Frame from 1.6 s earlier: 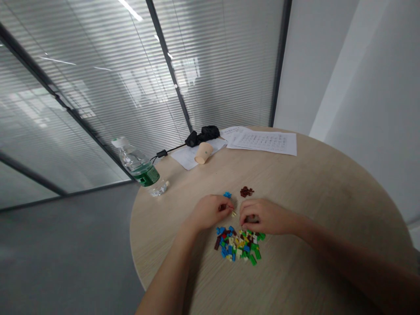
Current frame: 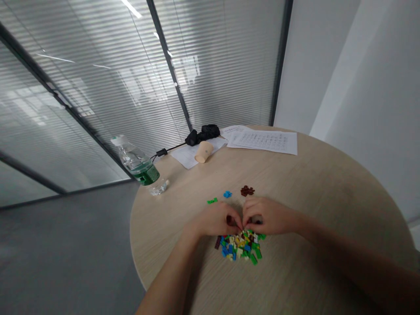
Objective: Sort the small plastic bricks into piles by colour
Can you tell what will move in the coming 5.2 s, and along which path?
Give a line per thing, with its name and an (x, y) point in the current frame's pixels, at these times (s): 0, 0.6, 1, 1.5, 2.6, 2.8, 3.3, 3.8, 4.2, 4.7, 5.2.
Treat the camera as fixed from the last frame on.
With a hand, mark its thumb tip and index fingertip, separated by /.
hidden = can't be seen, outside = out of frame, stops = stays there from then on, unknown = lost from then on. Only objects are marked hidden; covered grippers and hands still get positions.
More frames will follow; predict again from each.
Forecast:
pale yellow brick: (240, 231) (240, 230) (233, 215) stops
small brown brick: hidden (253, 231) (253, 232) (251, 235) (248, 188) hidden hidden hidden hidden hidden hidden
small blue brick: hidden hidden hidden hidden (230, 230) (229, 230) (232, 229) (223, 191) stops
left hand: (238, 233)/(242, 233) (237, 230)/(241, 231) (226, 221)/(231, 223) (228, 228)/(230, 230) (229, 228)/(231, 229) (226, 230)/(229, 230) (230, 229)/(232, 229) (220, 194)/(222, 193) stops
right hand: (248, 226)/(245, 231) (258, 227)/(250, 232) (259, 230)/(252, 236) (256, 234)/(251, 237) (251, 189)/(248, 189) (250, 194)/(246, 194) (247, 203)/(242, 205) unknown

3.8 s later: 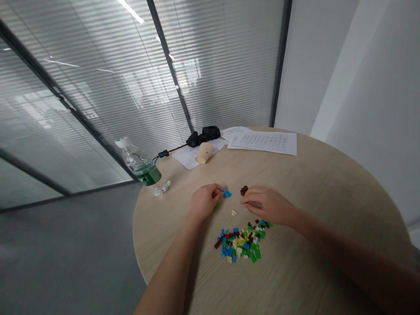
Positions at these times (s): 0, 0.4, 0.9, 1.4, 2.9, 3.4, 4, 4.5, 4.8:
small brown brick: (249, 224) (249, 224) (248, 224) (246, 225) (244, 223) (249, 190) hidden hidden hidden
small blue brick: (236, 230) (236, 230) (236, 230) (236, 230) (236, 230) (236, 230) (235, 230) (236, 229) (227, 197)
left hand: (220, 194)/(222, 193) (222, 194)/(223, 193) (223, 195)/(223, 193) (222, 194)/(223, 193) (233, 205)/(235, 207) (236, 234)/(239, 233) (232, 230)/(239, 234) (233, 230)/(237, 232) (226, 201)/(228, 202)

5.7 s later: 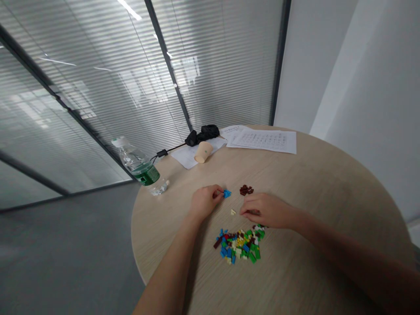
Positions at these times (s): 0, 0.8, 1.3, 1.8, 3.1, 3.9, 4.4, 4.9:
small brown brick: hidden (254, 220) (247, 195) (248, 187) hidden hidden hidden hidden
small blue brick: hidden hidden (261, 221) (261, 221) (257, 218) (242, 205) (237, 199) (223, 191)
left hand: (221, 195)/(222, 193) (221, 193)/(221, 192) (227, 202)/(230, 203) (230, 214)/(235, 214) (233, 213)/(238, 213) (240, 203)/(242, 209) (238, 201)/(237, 205) (220, 192)/(220, 193)
right hand: (245, 215)/(243, 218) (255, 220)/(253, 222) (249, 198)/(249, 200) (248, 188)/(248, 189) (260, 218)/(257, 218) (245, 207)/(244, 208) (243, 202)/(240, 201) (247, 200)/(240, 200)

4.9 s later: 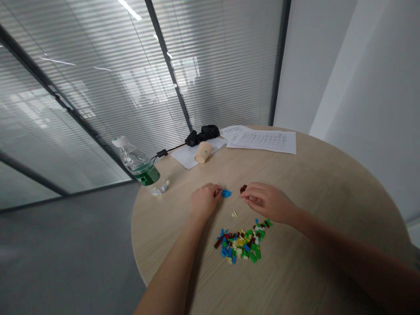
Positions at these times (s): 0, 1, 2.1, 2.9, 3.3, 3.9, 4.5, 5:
small blue brick: (257, 221) (256, 220) (245, 201) (227, 192) (225, 189) hidden hidden hidden
small green brick: hidden hidden (258, 225) (258, 225) (258, 225) (255, 223) (252, 218) (249, 204)
left hand: (220, 192)/(220, 193) (222, 194)/(225, 192) (244, 200)/(246, 206) (225, 192)/(226, 192) (224, 190)/(225, 189) (223, 190)/(225, 191) (226, 193)/(228, 193) (235, 198)/(237, 201)
right hand: (247, 200)/(240, 200) (258, 218)/(256, 221) (247, 203)/(247, 204) (248, 202)/(242, 201) (251, 211)/(248, 213) (260, 221)/(256, 225) (257, 218)/(255, 220) (252, 206)/(250, 207)

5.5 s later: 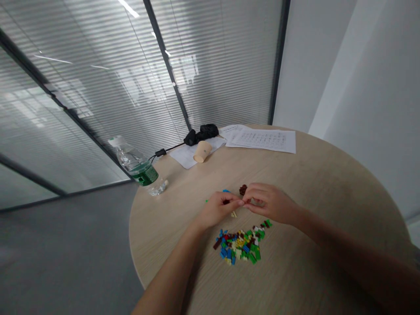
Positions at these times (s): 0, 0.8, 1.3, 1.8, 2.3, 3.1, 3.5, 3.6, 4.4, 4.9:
small green brick: (243, 204) (212, 199) (213, 200) hidden hidden hidden hidden hidden hidden hidden
small white brick: hidden (254, 228) (254, 228) (251, 228) (241, 203) (243, 206) (241, 210) stops
small brown brick: hidden hidden hidden hidden (249, 228) (249, 228) (249, 228) (249, 228) (249, 228) (250, 190)
left hand: (245, 204)/(243, 212) (208, 200)/(210, 200) (208, 200)/(212, 200) (214, 196)/(215, 196) (242, 203)/(244, 206) (241, 207)/(241, 206) (237, 217)/(241, 217) (237, 217)/(241, 220) (228, 212)/(234, 215) (234, 225)/(240, 228)
right hand: (245, 205)/(245, 206) (247, 207)/(243, 208) (259, 224)/(256, 226) (257, 227)/(255, 229) (245, 204)/(246, 207) (248, 200)/(246, 203) (246, 209)/(241, 211) (246, 210)/(241, 214) (252, 227)/(249, 232) (251, 189)/(251, 190)

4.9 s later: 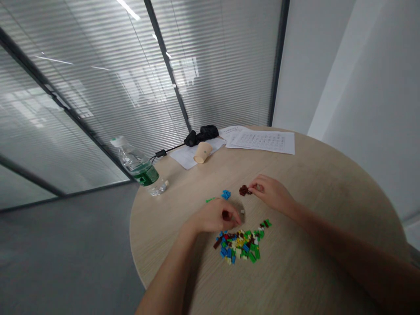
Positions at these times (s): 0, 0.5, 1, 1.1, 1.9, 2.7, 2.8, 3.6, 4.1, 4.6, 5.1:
small yellow brick: hidden (241, 232) (240, 232) (239, 232) (237, 224) (241, 202) (243, 201) (249, 203) (251, 205) (254, 207) (254, 207)
left hand: (234, 225)/(240, 228) (236, 231)/(241, 232) (236, 231)/(239, 234) (235, 231)/(239, 234) (232, 224)/(236, 226) (238, 203)/(240, 204) (237, 204)/(240, 204) (231, 217)/(234, 219) (229, 215)/(231, 218) (235, 228)/(239, 228) (237, 241)/(240, 240)
right hand: (250, 189)/(251, 190) (249, 189)/(248, 191) (248, 194)/(246, 196) (248, 194)/(246, 196) (248, 196)/(245, 198) (242, 204)/(242, 209) (244, 203)/(245, 205) (251, 204)/(248, 206) (240, 210)/(241, 212) (259, 211)/(256, 216) (271, 227)/(264, 226)

